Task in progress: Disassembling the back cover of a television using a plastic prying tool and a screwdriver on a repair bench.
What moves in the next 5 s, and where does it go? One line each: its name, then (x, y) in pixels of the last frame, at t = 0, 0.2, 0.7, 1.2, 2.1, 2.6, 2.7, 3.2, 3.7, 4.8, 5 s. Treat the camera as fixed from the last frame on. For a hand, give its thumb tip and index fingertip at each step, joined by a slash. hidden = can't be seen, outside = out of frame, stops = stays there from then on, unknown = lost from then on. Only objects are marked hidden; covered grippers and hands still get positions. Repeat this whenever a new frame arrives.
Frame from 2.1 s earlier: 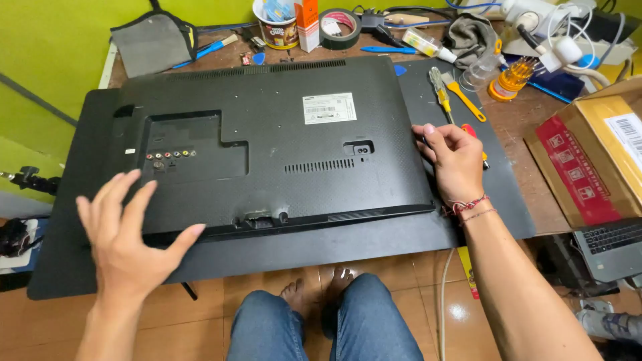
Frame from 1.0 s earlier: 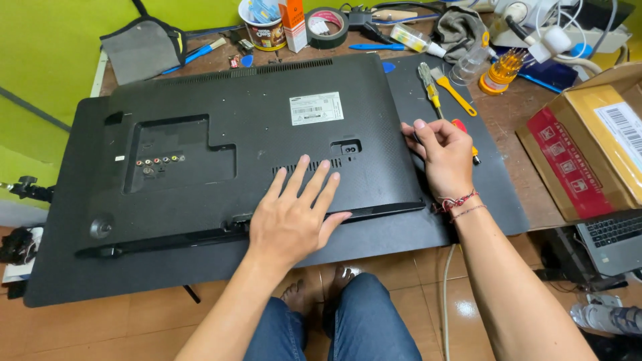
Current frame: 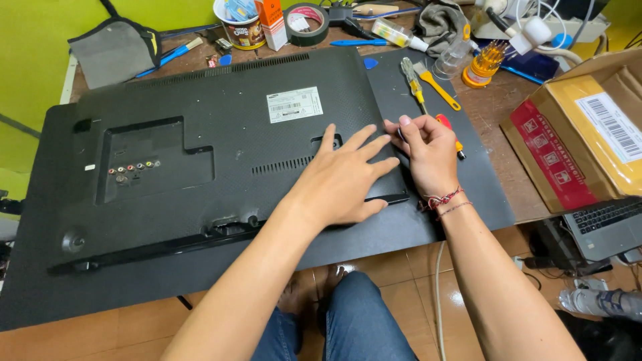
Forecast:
blue plastic prying pick: (400, 132) (403, 132) (408, 128) (411, 130) (412, 131) (411, 133) (410, 129) (402, 136) (424, 165) (416, 177) (415, 189)
left hand: (381, 205)/(395, 163) (385, 203)/(397, 155) (394, 203)/(405, 174) (396, 200)/(400, 178) (395, 198)/(408, 182) (354, 131)/(354, 126) (347, 139)/(340, 139) (392, 196)/(404, 164) (361, 160)/(331, 133) (378, 195)/(336, 141) (379, 195)/(337, 141)
right hand: (402, 116)/(397, 129) (405, 114)/(399, 127) (413, 111)/(405, 127) (413, 111)/(405, 128) (415, 113)/(407, 132) (417, 115)/(408, 132) (415, 112)/(407, 131) (405, 122)/(400, 129) (435, 147)/(413, 167) (417, 164)/(413, 178) (420, 175)/(412, 191)

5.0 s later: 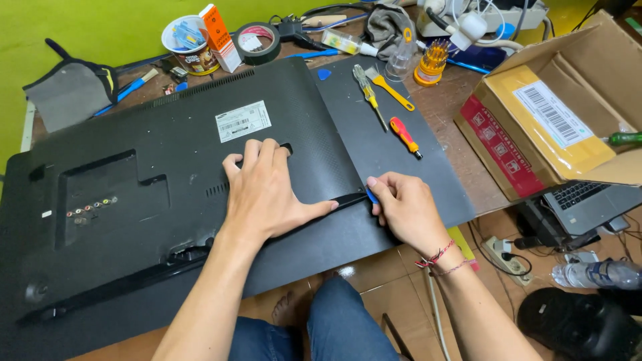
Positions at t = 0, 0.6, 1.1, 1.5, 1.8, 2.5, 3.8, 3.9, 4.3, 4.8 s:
right hand: (373, 181)/(369, 198) (377, 190)/(368, 201) (383, 190)/(382, 188) (381, 193)/(380, 194) (376, 193)/(374, 194) (369, 194)/(368, 196) (363, 191)/(363, 187) (370, 186)/(367, 178) (371, 181)/(375, 177) (370, 181)/(367, 177)

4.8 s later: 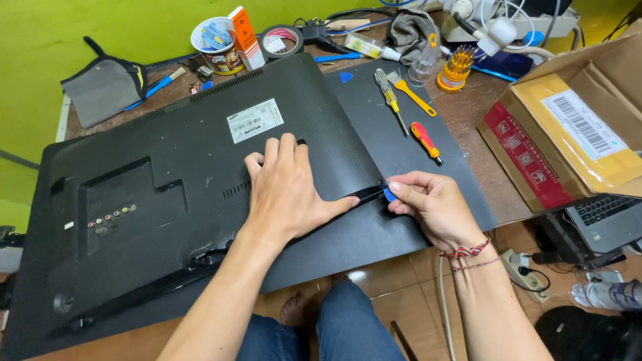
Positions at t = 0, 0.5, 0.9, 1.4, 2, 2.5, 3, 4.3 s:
blue plastic prying pick: (389, 195) (384, 191) (385, 192) (382, 186) (380, 182) (375, 176) (375, 177) (368, 172)
left hand: (352, 204)/(305, 156) (352, 220)/(308, 169) (351, 219)/(308, 167) (352, 220)/(308, 167) (357, 219)/(308, 175) (355, 224)/(307, 180) stops
right hand: (390, 184)/(387, 180) (381, 182)/(379, 179) (385, 184)/(382, 188) (386, 179)/(383, 189) (384, 172)/(389, 184) (377, 166)/(382, 180) (371, 167)/(382, 177) (370, 161)/(379, 179)

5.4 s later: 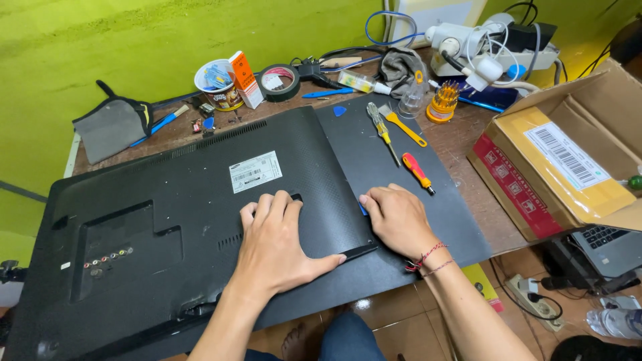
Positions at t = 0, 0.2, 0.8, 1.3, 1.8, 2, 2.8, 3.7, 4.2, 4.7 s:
black flat-screen television: (195, 226) (194, 228) (196, 224) (197, 225) (198, 220) (202, 216) (238, 214) (241, 212) (238, 210) (234, 212)
blue plastic prying pick: (363, 209) (357, 197) (351, 184) (347, 175) (340, 161) (340, 163) (351, 163) stops
left hand: (340, 260)/(299, 209) (343, 266)/(301, 216) (343, 262)/(300, 217) (344, 264)/(302, 218) (344, 263)/(301, 213) (348, 260)/(314, 202) (368, 258)/(365, 234) (372, 251)/(367, 242) (370, 245)/(369, 238) (365, 248)/(376, 238)
right hand: (366, 200)/(371, 216) (358, 187)/(369, 204) (355, 171)/(364, 192) (349, 164)/(357, 184) (338, 149)/(352, 167) (338, 151)/(351, 167) (354, 155)/(353, 166) stops

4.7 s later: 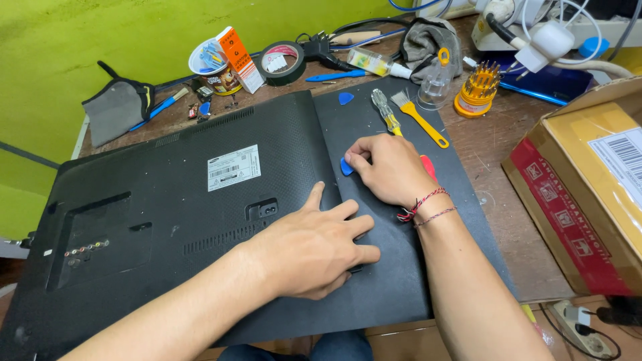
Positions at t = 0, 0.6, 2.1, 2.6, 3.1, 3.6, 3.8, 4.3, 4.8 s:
black flat-screen television: (187, 219) (186, 219) (187, 211) (188, 212) (193, 208) (189, 207) (183, 210) (172, 213) (168, 213)
blue plastic prying pick: (346, 166) (346, 166) (348, 164) (348, 166) (345, 183) (352, 208) (358, 224) (356, 233) (350, 224)
left hand: (345, 272)/(360, 261) (356, 273)/(365, 261) (355, 248)/(346, 256) (361, 251)/(352, 257) (366, 265)/(363, 260) (358, 256)/(359, 258) (357, 255)/(356, 257) (351, 258)/(351, 261) (348, 243)/(343, 250)
right hand: (349, 157)/(350, 171) (348, 157)/(349, 171) (349, 155)/(351, 170) (350, 157)/(352, 171) (344, 174)/(345, 186) (352, 200)/(352, 209) (360, 216)/(362, 229) (359, 223)/(358, 239) (350, 213)/(351, 228)

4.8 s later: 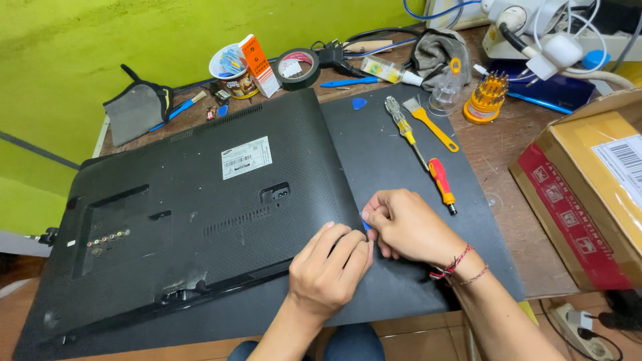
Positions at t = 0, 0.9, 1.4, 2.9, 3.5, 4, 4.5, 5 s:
black flat-screen television: (205, 209) (201, 209) (200, 207) (198, 214) (194, 213) (193, 213) (189, 214) (184, 213)
blue plastic prying pick: (366, 225) (366, 218) (365, 214) (353, 196) (342, 169) (339, 158) (337, 160) (350, 168)
left hand: (370, 240)/(363, 247) (348, 259)/(304, 188) (344, 252)/(302, 185) (341, 262)/(304, 199) (341, 263)/(302, 198) (341, 264)/(301, 199) (338, 266)/(298, 202) (337, 265)/(294, 198)
right hand: (366, 214)/(367, 228) (367, 211)/(367, 223) (368, 211)/(367, 219) (354, 187)/(354, 195) (344, 159)/(344, 168) (340, 146)/(342, 157) (339, 154)/(347, 174) (351, 162)/(360, 179)

